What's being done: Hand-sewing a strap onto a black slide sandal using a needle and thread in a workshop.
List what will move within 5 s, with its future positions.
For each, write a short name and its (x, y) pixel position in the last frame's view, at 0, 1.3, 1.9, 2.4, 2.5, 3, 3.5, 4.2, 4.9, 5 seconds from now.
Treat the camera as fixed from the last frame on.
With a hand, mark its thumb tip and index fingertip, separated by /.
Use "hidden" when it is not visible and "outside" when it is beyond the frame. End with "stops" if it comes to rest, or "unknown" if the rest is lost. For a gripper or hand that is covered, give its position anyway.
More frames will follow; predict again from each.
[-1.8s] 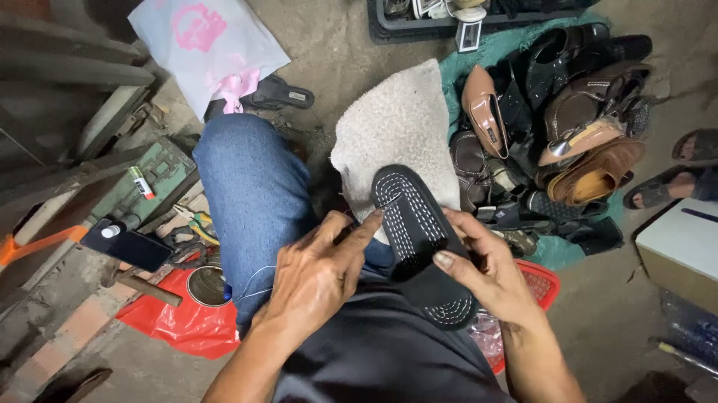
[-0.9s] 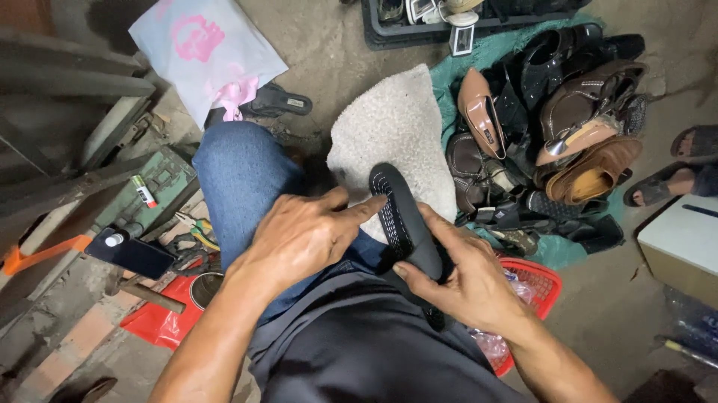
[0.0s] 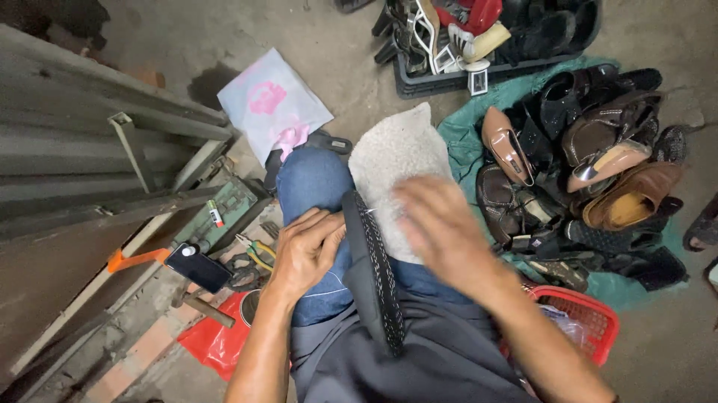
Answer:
black slide sandal with white stitching: (372, 272) (375, 213) (372, 212) (373, 216) (370, 215) (377, 221) (409, 234) (384, 236) (391, 236) (389, 238)
sewing awl needle: (342, 218) hidden (284, 227) (314, 221) (319, 224) (343, 240) (370, 218) outside (204, 342) (226, 326)
white sewing thread: (323, 292) (323, 292) (327, 208) (343, 182) (344, 178) (348, 191) (385, 203) (300, 264) (326, 208) (319, 214)
left hand: (344, 224)/(354, 227) (361, 184)/(345, 200) (316, 226)/(277, 242) (339, 211)/(342, 200) (345, 207)/(346, 181) (354, 218)/(341, 244) (382, 212)/(387, 224) outside/(111, 397) (306, 227)/(315, 226) (269, 265)/(271, 235)
right hand: (401, 220)/(390, 202) (396, 184)/(362, 155) (394, 187)/(369, 150) (412, 234)/(399, 206) (396, 254)/(398, 201) (392, 249)/(395, 207) (429, 279)/(430, 216) (422, 241)/(408, 223) (432, 264)/(412, 242) (426, 261)/(409, 245)

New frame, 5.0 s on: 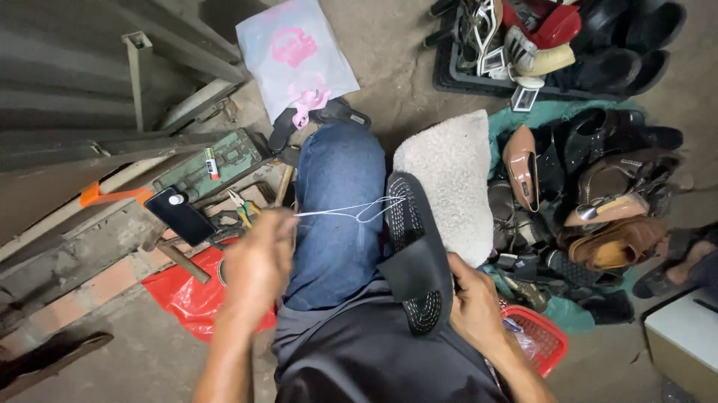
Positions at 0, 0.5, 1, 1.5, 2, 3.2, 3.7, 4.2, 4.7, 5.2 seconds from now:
black slide sandal with white stitching: (417, 253) (414, 251) (411, 250) (423, 248) (483, 234) (488, 244) (460, 253) (405, 273) (408, 265) (431, 250)
sewing awl needle: (219, 300) (377, 235) (393, 244) (347, 231) (395, 203) (430, 198) (409, 205) (387, 212) (370, 212) (355, 213)
white sewing thread: (350, 210) (375, 204) (323, 212) (350, 191) (350, 191) (350, 191) (350, 191) (350, 191) (441, 245) (397, 222)
left hand: (280, 248)/(289, 218) (371, 229)/(369, 198) (374, 239)/(380, 227) (367, 224)/(362, 193) (379, 244)/(399, 206) (402, 224)/(429, 200) (412, 212)/(432, 203) (378, 220)/(380, 226) (391, 211)/(387, 222) (410, 207)/(398, 215)
right hand: (443, 280)/(429, 258) (506, 283)/(485, 271) (516, 242)/(506, 239) (427, 306)/(440, 255) (546, 253)/(536, 243) (482, 310)/(485, 290) (429, 291)/(491, 242) (525, 225)/(549, 207) (474, 257)/(458, 252) (450, 214)/(441, 178)

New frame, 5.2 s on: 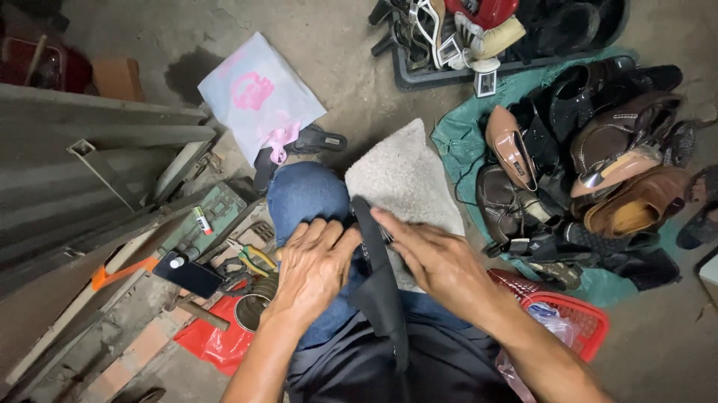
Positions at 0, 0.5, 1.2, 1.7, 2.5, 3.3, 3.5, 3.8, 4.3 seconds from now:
black slide sandal with white stitching: (380, 284) (375, 274) (380, 274) (381, 273) (389, 275) (389, 278) (395, 282) (396, 276) (395, 275)
sewing awl needle: (310, 257) (299, 259) (301, 267) (351, 292) (233, 317) (345, 287) (357, 277) (369, 279) (370, 277)
white sewing thread: (352, 257) (329, 243) (334, 230) (349, 251) (316, 257) (356, 234) (354, 241) (425, 261) (241, 308)
left hand: (358, 241)/(351, 250) (333, 269)/(290, 273) (323, 256)/(316, 254) (353, 273)/(343, 284) (254, 315)/(258, 310) (337, 268)/(320, 245) (332, 264)/(342, 248) (351, 269)/(361, 237) (352, 266)/(363, 235)
right hand: (394, 243)/(373, 211) (397, 232)/(364, 211) (436, 289)/(434, 282) (383, 313)/(395, 248) (396, 304)/(399, 269) (408, 308)/(411, 264) (445, 282)/(439, 279) (468, 268)/(480, 296) (496, 329)/(479, 311)

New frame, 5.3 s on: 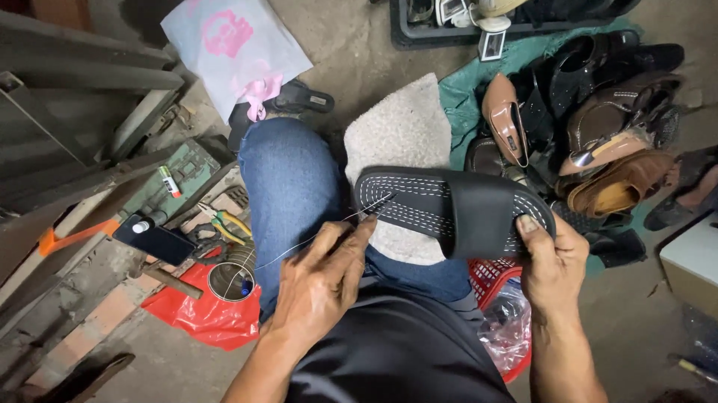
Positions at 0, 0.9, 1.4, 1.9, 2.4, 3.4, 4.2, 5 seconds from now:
black slide sandal with white stitching: (455, 213) (430, 247) (363, 279) (363, 279) (367, 273) (377, 268) (360, 264) (392, 257)
sewing awl needle: (375, 210) (388, 201) (364, 210) (339, 220) (343, 220) (352, 219) (255, 255) (300, 238)
white sewing thread: (303, 243) hidden hidden (376, 219) hidden hidden (300, 237) (352, 203)
left hand: (353, 249)/(373, 218) (356, 225)/(384, 200) (328, 233)/(341, 230) (329, 228)/(341, 224) (337, 221)/(343, 223) (357, 220)/(349, 221) (291, 255)/(254, 249) (319, 236)/(315, 190)
right hand: (526, 221)/(514, 230) (454, 298)/(468, 239) (433, 304)/(440, 272) (382, 231)/(386, 212) (408, 214)/(416, 182) (407, 223)/(380, 190) (394, 221)/(367, 205) (477, 288)/(486, 299)

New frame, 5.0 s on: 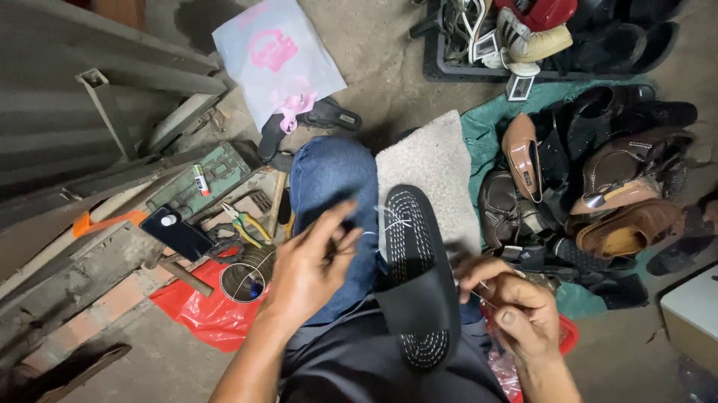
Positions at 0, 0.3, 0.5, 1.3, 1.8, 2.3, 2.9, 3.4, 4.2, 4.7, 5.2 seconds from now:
black slide sandal with white stitching: (418, 278) (418, 278) (420, 271) (438, 270) (437, 272) (405, 264) (414, 266) (411, 264) (413, 265) (415, 267) (445, 246)
sewing awl needle: (334, 246) (390, 241) (384, 281) (401, 253) (383, 243) (169, 333) (240, 279) (314, 270) (388, 254) (390, 251) (381, 250)
white sewing thread: (392, 219) (396, 219) (389, 233) (400, 225) (410, 219) (311, 252) (337, 246) (358, 235) (313, 232) (313, 228) (344, 228)
left hand: (350, 247)/(354, 204) (374, 232)/(383, 222) (381, 269)/(375, 268) (397, 238)/(388, 241) (394, 238)/(401, 230) (194, 319)/(197, 325) (249, 272)/(243, 255) (310, 278)/(330, 255) (377, 245)/(389, 231) (370, 255)/(390, 224) (357, 279)/(378, 251)
right hand: (501, 310)/(506, 322) (486, 317)/(465, 262) (430, 323)/(444, 262) (452, 318)/(481, 341) (450, 322)/(485, 345) (424, 320)/(440, 299) (512, 280)/(516, 300) (429, 253)/(428, 227) (505, 258)/(486, 247) (464, 285)/(462, 299) (505, 265)/(498, 248)

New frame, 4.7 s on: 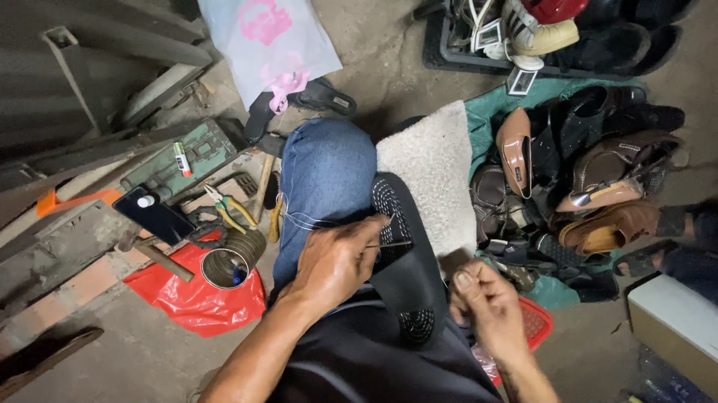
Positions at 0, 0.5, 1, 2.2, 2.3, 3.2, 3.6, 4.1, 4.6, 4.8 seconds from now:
black slide sandal with white stitching: (408, 260) (439, 239) (455, 237) (401, 271) (365, 274) (373, 270) (382, 270) (380, 268) (388, 263) (395, 257)
sewing awl needle: (387, 245) (383, 245) (406, 235) hidden hidden (398, 232) (384, 232) (316, 248) (341, 258) (358, 261)
white sewing thread: (309, 218) (341, 219) (341, 219) hidden hidden (499, 276) (531, 281) (340, 222) (337, 223) (356, 225)
left hand: (366, 248)/(388, 217) (356, 275)/(380, 247) (385, 269)/(406, 239) (366, 247)/(392, 228) (358, 243)/(377, 237) (393, 234)/(382, 249) (395, 242)/(365, 244) (338, 251)/(310, 253) (362, 253)/(364, 232) (368, 257)/(353, 268)
right hand: (460, 282)/(457, 295) (502, 263)/(497, 245) (529, 251)/(523, 234) (410, 389)/(450, 273) (417, 397)/(419, 282) (427, 236)/(414, 222) (435, 244)/(433, 211) (437, 270)/(433, 276) (396, 386)/(415, 281) (400, 352)/(435, 256)

